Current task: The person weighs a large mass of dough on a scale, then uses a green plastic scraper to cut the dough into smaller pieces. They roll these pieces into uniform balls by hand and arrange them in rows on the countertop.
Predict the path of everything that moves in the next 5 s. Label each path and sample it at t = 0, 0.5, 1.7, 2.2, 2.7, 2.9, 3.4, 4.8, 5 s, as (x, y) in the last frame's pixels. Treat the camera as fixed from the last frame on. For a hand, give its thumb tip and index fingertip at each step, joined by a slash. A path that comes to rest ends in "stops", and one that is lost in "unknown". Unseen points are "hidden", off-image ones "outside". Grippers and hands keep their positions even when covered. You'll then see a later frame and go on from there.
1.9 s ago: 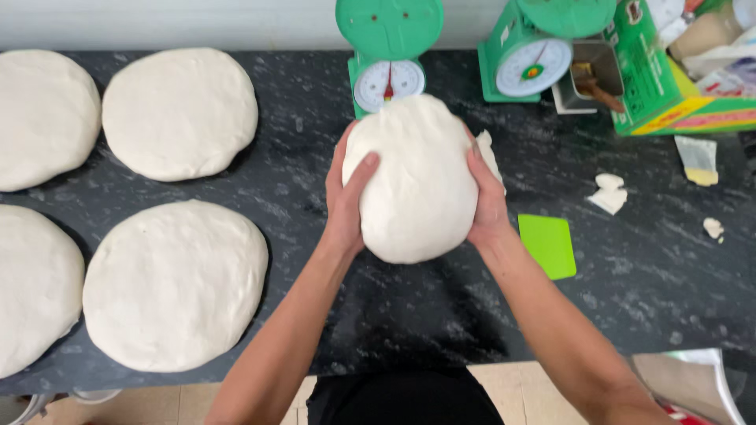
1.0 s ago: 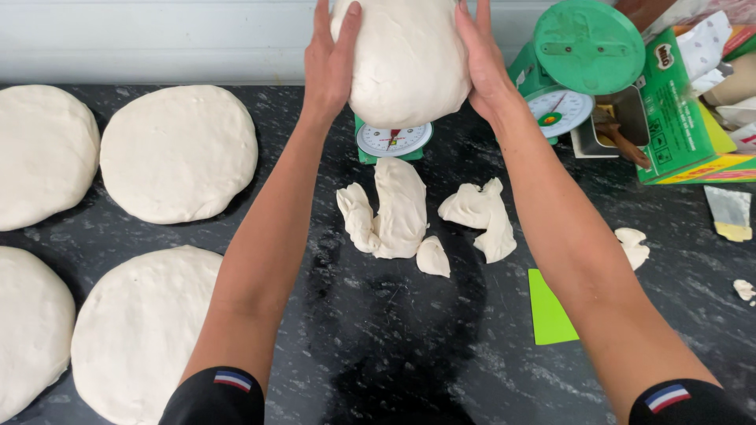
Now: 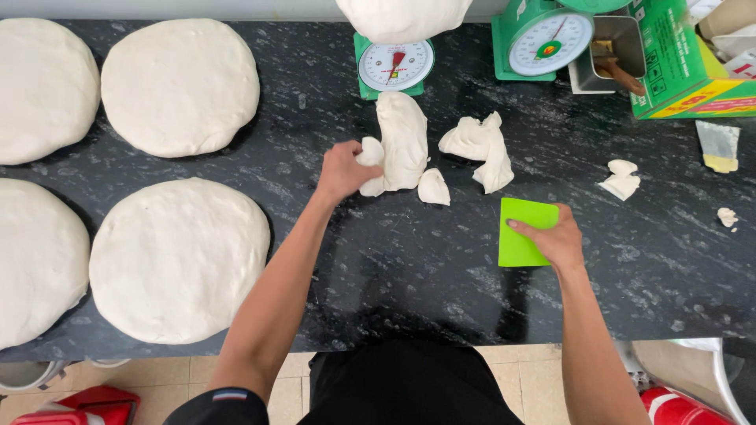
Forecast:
green plastic scraper: (527, 233) (463, 218) (457, 222) (467, 224) (469, 216) (472, 222) (479, 233) (429, 86) (418, 90)
small dough lump: (371, 165) (382, 215) hidden hidden hidden (335, 156) (329, 186) stops
left hand: (379, 169)/(365, 155) (363, 220)/(335, 206) outside unknown
right hand: (512, 222)/(545, 211) (458, 206)/(465, 199) (451, 211)/(451, 212) (462, 213)/(460, 214) (462, 213)/(463, 206) (467, 215)/(468, 209) (478, 223)/(482, 217) (425, 93)/(434, 85) (413, 99)/(420, 94)

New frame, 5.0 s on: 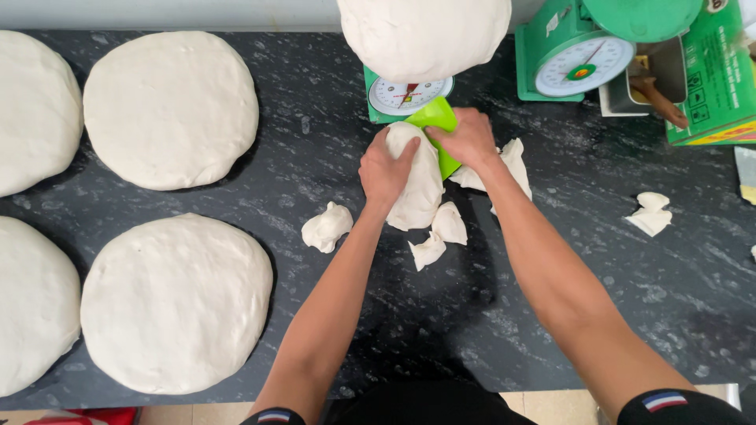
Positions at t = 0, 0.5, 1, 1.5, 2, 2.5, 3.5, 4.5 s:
large dough mass: (423, 33) (423, 33) (423, 33) (423, 33) (423, 33) (423, 33) (423, 33) outside
green plastic scraper: (436, 133) (443, 146) (402, 175) (617, 276) (606, 293) (450, 243) (658, 292) (658, 292)
long thick dough piece: (416, 179) (397, 185) (368, 185) (587, 177) (608, 186) stops
rounded dough scrap: (449, 223) (449, 223) (483, 228) (516, 232) (554, 195) stops
small curved dough scrap: (426, 251) (426, 251) (426, 251) (426, 251) (420, 235) (413, 220) (585, 225) (585, 225)
left hand: (417, 143)/(388, 130) (387, 172)/(341, 162) (393, 172)/(346, 161) (617, 197)/(609, 143) (571, 179)/(574, 142) (442, 234)/(428, 218) (345, 35)/(318, 15) outside
right hand: (427, 132)/(434, 124) (437, 141)/(442, 132) (395, 178)/(398, 169) (615, 263)/(612, 259) (598, 279)/(592, 277) (455, 229)/(455, 226) (548, 89)/(546, 67) outside

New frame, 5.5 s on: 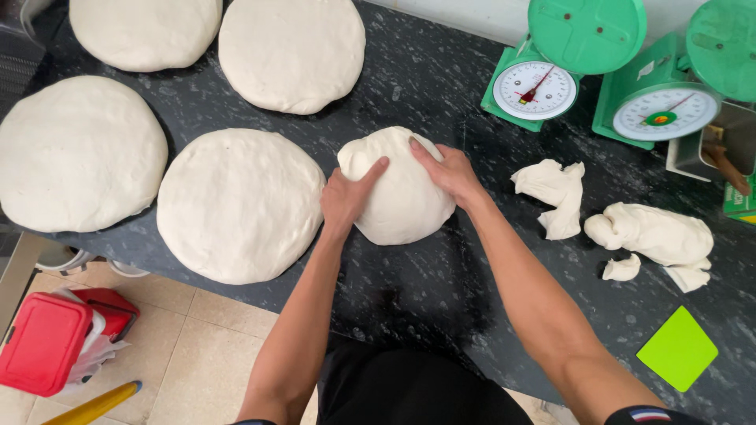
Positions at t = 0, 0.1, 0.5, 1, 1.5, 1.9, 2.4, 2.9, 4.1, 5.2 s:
large dough mass: (397, 187) (398, 188) (410, 187) (422, 203) (434, 195) (444, 186) (447, 177) (415, 162) (415, 127) (414, 127)
left hand: (376, 161)/(352, 174) (378, 163)/(367, 171) (385, 144)/(351, 133) (413, 155)/(407, 157) (410, 166)/(384, 178) (396, 160)/(366, 148) (405, 146)/(405, 149) (392, 109)/(365, 118) (433, 90)/(433, 68) (456, 68)/(458, 50)
right hand: (415, 144)/(425, 153) (424, 149)/(423, 166) (434, 140)/(454, 138) (444, 167)/(449, 173) (417, 139)/(435, 157) (474, 150)/(469, 157) (479, 145)/(467, 139) (445, 119)/(468, 116) (356, 104)/(374, 54) (402, 110)/(420, 54)

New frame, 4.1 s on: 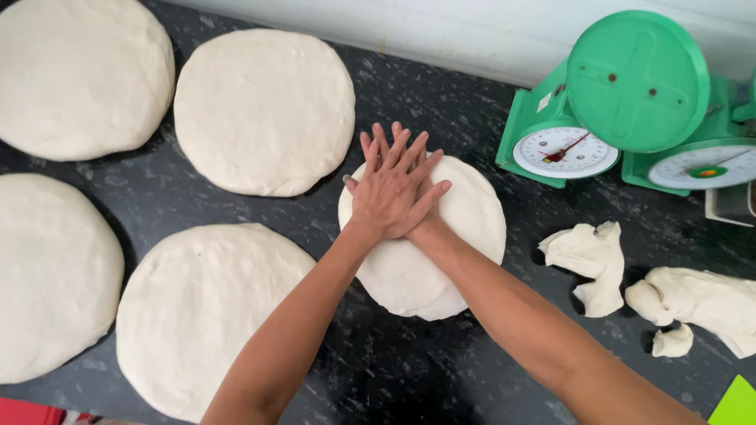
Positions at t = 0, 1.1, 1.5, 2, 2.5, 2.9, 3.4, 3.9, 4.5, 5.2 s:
large dough mass: (423, 236) (414, 217) (414, 211) (408, 234) (429, 254) (417, 233) (406, 220) (402, 221) (406, 225) (429, 222)
left hand: (438, 183)/(434, 150) (460, 155)/(459, 126) (468, 147)/(464, 121) (503, 229)/(498, 184) (460, 286)/(433, 229) (403, 224)/(379, 186) (360, 194)/(344, 169) (385, 168)/(368, 138) (415, 156)/(399, 127) (415, 205)/(405, 165)
right hand: (349, 187)/(365, 133) (398, 182)/(415, 123) (405, 164)/(420, 109) (431, 212)/(445, 164) (427, 264)/(451, 219) (380, 246)/(391, 196) (351, 190)/(357, 145) (370, 181)/(379, 132) (409, 171)/(430, 128) (420, 202)/(442, 162)

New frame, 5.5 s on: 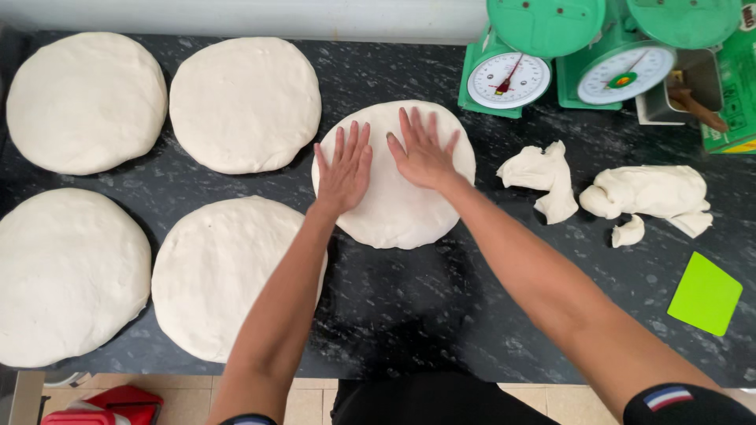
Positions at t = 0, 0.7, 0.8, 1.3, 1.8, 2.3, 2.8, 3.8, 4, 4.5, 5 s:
large dough mass: (393, 174) (398, 200) (400, 200) (402, 201) (399, 200) (391, 199) (406, 201) (390, 174) stops
green plastic scraper: (704, 293) (704, 293) (704, 293) (704, 293) (704, 293) (704, 293) (704, 293) (704, 293) (704, 293) (711, 276) (586, 186)
left hand: (372, 157)/(368, 129) (423, 226)/(410, 190) (425, 237)/(411, 201) (433, 260)/(427, 226) (409, 215)/(399, 181) (411, 159)/(406, 132) (390, 150)/(388, 120) (384, 214)/(369, 182) (468, 214)/(457, 183) (512, 175)/(497, 162) (579, 211)/(561, 198)
right hand: (387, 147)/(400, 114) (416, 201)/(422, 162) (420, 197)/(424, 161) (435, 235)/(440, 203) (434, 193)/(446, 162) (420, 151)/(425, 122) (392, 145)/(399, 118) (528, 226)/(560, 205) (660, 284)/(720, 287) (704, 278)/(700, 266) (600, 187)/(597, 175)

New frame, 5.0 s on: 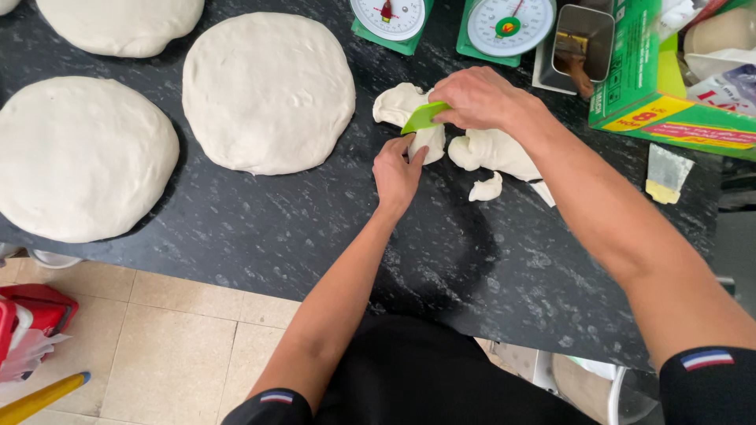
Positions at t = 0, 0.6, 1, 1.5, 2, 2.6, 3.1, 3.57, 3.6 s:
green plastic scraper: (425, 117) (457, 137) (460, 187) (440, 156) (476, 178) (458, 185) (429, 181) (416, 193) (424, 188)
small dough ball: (428, 144) (419, 190) (434, 187) (409, 175) (430, 196) (401, 181) (401, 178) (367, 176) (373, 172)
left hand: (426, 148)/(413, 133) (407, 191)/(397, 180) (432, 196)/(437, 170) (410, 177)/(408, 164) (421, 179)/(415, 176) (408, 194)/(407, 166) (409, 186)/(410, 166) (379, 168)/(371, 164) (385, 170)/(377, 167)
right hand: (440, 120)/(440, 109) (441, 144)/(450, 140) (456, 178)/(462, 169) (435, 149)/(442, 141) (473, 168)/(480, 162) (456, 177)/(461, 169) (429, 175)/(435, 169) (416, 186)/(421, 176) (421, 181)/(427, 172)

